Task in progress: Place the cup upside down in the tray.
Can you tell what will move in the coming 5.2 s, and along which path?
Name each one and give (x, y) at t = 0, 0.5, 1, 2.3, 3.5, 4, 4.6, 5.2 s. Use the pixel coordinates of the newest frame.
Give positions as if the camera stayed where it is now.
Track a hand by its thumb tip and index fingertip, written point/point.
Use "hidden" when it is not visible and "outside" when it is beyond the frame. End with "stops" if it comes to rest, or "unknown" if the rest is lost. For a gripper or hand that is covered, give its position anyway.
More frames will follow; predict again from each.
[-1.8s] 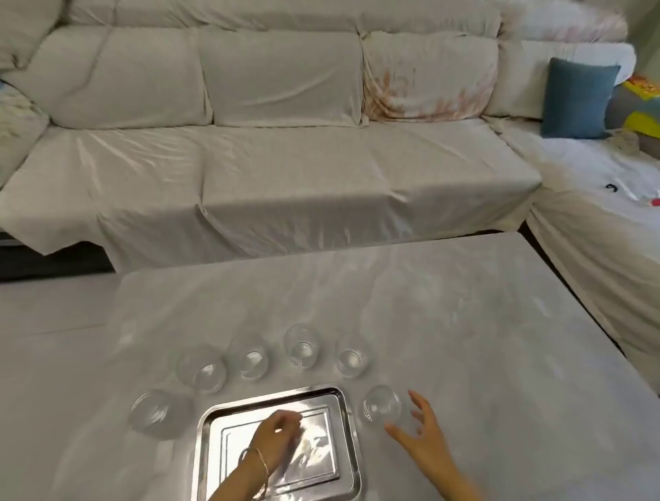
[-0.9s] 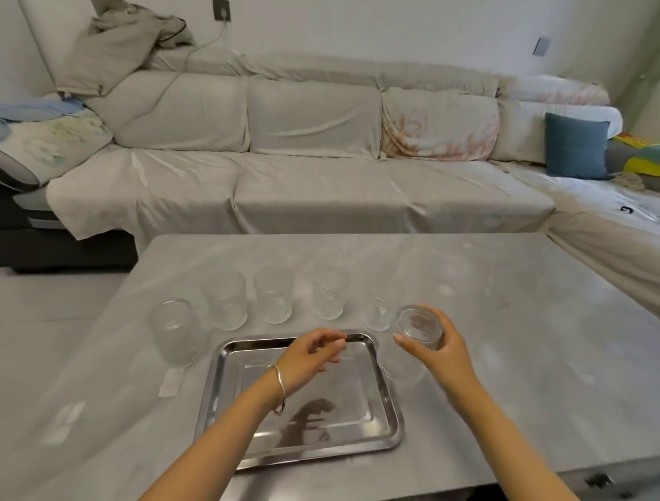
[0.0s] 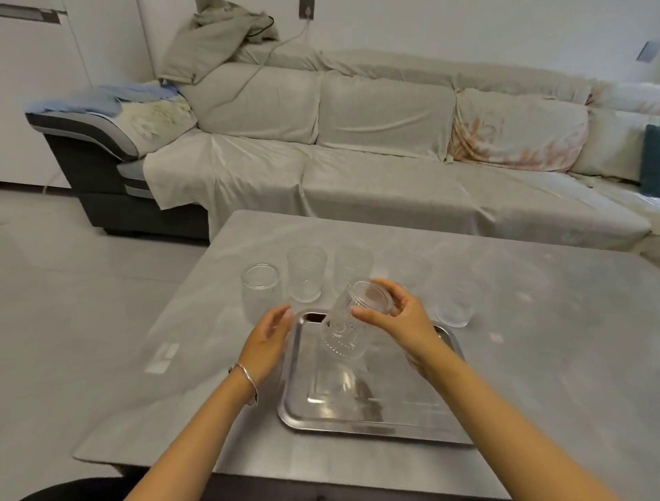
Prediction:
clear ribbed glass cup: (357, 317) (334, 323) (333, 324) (335, 325) (331, 325) (330, 325) (332, 337) (332, 337)
clear ribbed glass cup: (262, 292) (262, 292) (262, 292) (328, 255) (392, 328) (379, 329) stops
left hand: (293, 312)/(294, 303) (292, 349)/(285, 320) (292, 347)/(287, 321) (331, 245)/(324, 221) (349, 306)/(341, 289) (348, 304)/(341, 289) (349, 296)/(341, 282) (349, 276)/(346, 275)
right hand: (352, 314)/(364, 281) (320, 322)/(336, 289) (316, 327)/(333, 289) (344, 268)/(346, 230) (372, 339)/(401, 299) (359, 342)/(390, 301) (396, 283)/(411, 259) (392, 270)/(417, 241)

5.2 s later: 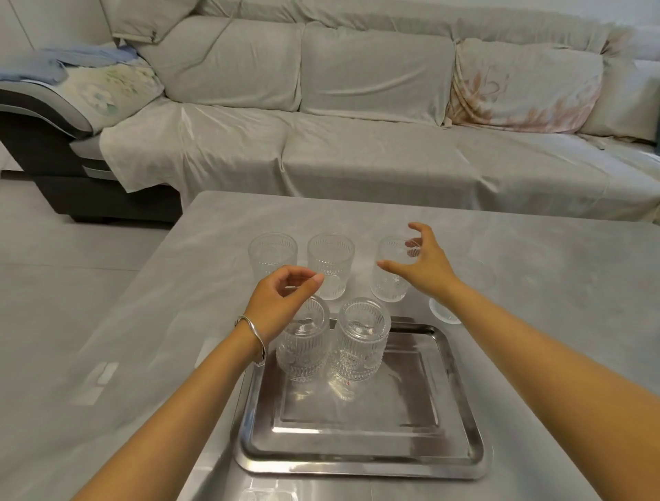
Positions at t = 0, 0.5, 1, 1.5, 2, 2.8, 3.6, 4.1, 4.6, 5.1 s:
clear ribbed glass cup: (394, 269) (393, 216) (411, 291) (445, 322) (432, 343) (417, 342) stops
clear ribbed glass cup: (459, 292) (459, 292) (459, 292) (459, 292) (459, 292) (459, 292) (461, 289) (457, 235) (354, 258) (298, 364)
left hand: (319, 275)/(317, 273) (345, 221)/(357, 223) (389, 247)/(378, 224) (404, 303)/(378, 259) (371, 348)/(358, 290) (372, 346)/(357, 290) (416, 275)/(396, 253) (413, 243)/(400, 248) (317, 234)/(334, 243) (279, 357)/(281, 320)
right hand: (376, 262)/(407, 224) (444, 200)/(431, 182) (431, 296)/(400, 283) (441, 347)/(437, 295) (410, 365)/(436, 310) (393, 364)/(424, 311) (442, 282)/(463, 244) (479, 217)/(501, 194) (387, 288)/(380, 242) (301, 396)/(304, 338)

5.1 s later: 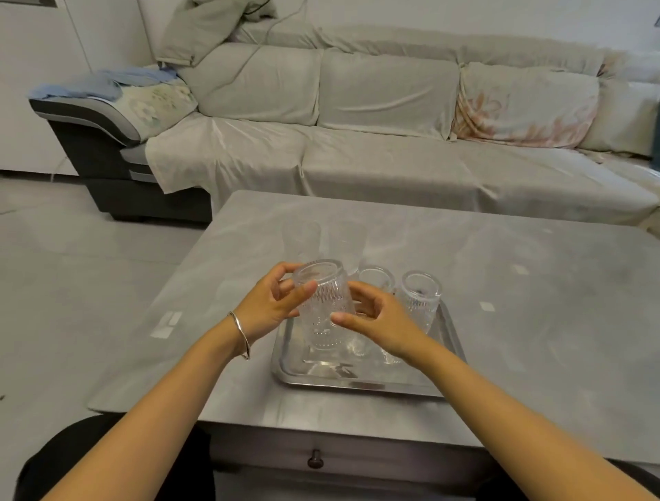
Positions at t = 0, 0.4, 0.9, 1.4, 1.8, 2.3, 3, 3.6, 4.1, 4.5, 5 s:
clear ribbed glass cup: (325, 304) (321, 329) (321, 334) stops
clear ribbed glass cup: (346, 245) (346, 245) (346, 245) (346, 245) (346, 245) (345, 246) (357, 179) (373, 246) (399, 294) (384, 332) (375, 339)
left hand: (316, 285)/(314, 269) (316, 323)/(315, 289) (319, 331)/(318, 293) (297, 295)/(298, 271) (312, 216)/(308, 206) (323, 232)/(315, 217) (339, 186)/(342, 182) (395, 221)/(392, 202) (354, 255)/(359, 249) (340, 303)/(342, 274) (340, 303)/(342, 274)
right hand: (329, 318)/(330, 285) (323, 352)/(331, 308) (324, 357)/(334, 316) (344, 316)/(349, 281) (357, 229)/(365, 202) (333, 246)/(344, 215) (373, 168)/(382, 147) (372, 258)/(368, 222) (395, 310)/(403, 268) (374, 349)/(391, 302) (362, 356)/(381, 312)

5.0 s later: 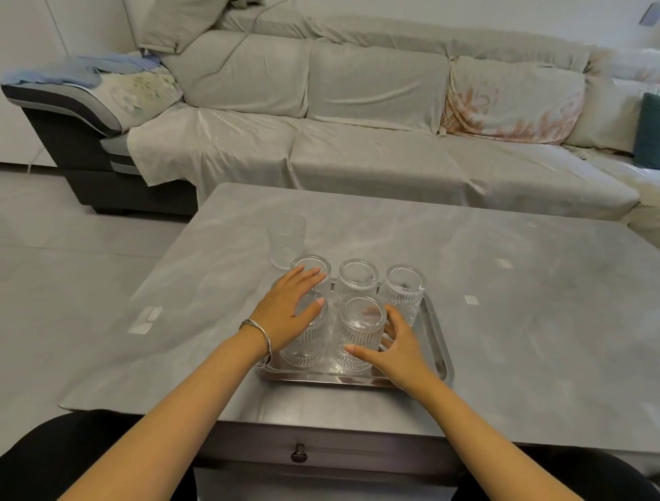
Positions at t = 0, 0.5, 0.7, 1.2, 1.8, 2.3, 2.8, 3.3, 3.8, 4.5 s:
clear ribbed glass cup: (287, 241) (287, 241) (287, 241) (287, 241) (286, 239) (295, 188) (363, 185) (447, 258) (441, 304) (415, 336)
left hand: (324, 296)/(325, 268) (323, 297)/(325, 267) (308, 278)/(311, 249) (287, 228)/(271, 202) (301, 235)/(271, 209) (283, 173)/(271, 169) (331, 168)/(341, 180) (371, 282)/(357, 249) (367, 301)/(354, 261) (366, 301)/(353, 262)
right hand: (345, 349)/(365, 305) (342, 349)/(364, 300) (349, 327)/(366, 280) (315, 244)/(317, 230) (310, 257)/(313, 242) (316, 222)/(334, 187) (383, 201)/(387, 174) (466, 256)/(474, 207) (444, 302)/(443, 260) (405, 334)/(407, 294)

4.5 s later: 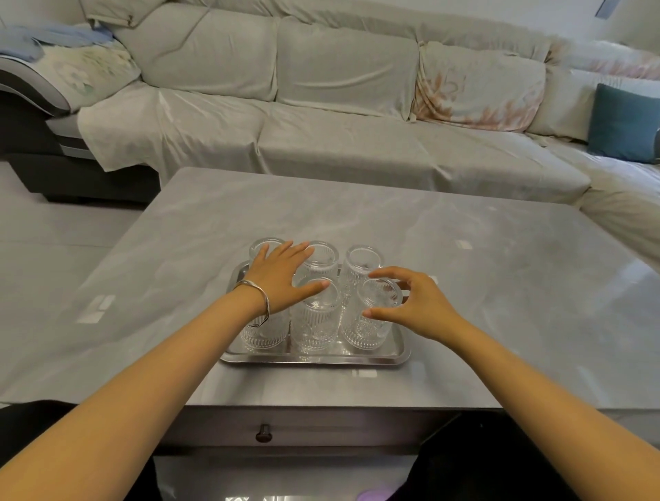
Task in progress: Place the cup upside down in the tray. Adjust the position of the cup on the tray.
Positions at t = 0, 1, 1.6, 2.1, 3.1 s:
left hand: (325, 282)/(314, 244) (277, 323)/(249, 242) (277, 337)/(270, 261) (280, 335)/(261, 261) (283, 275)/(258, 238)
right hand: (362, 311)/(365, 273) (360, 340)/(389, 260) (351, 343)/(377, 266) (348, 342)/(378, 266) (353, 282)/(376, 245)

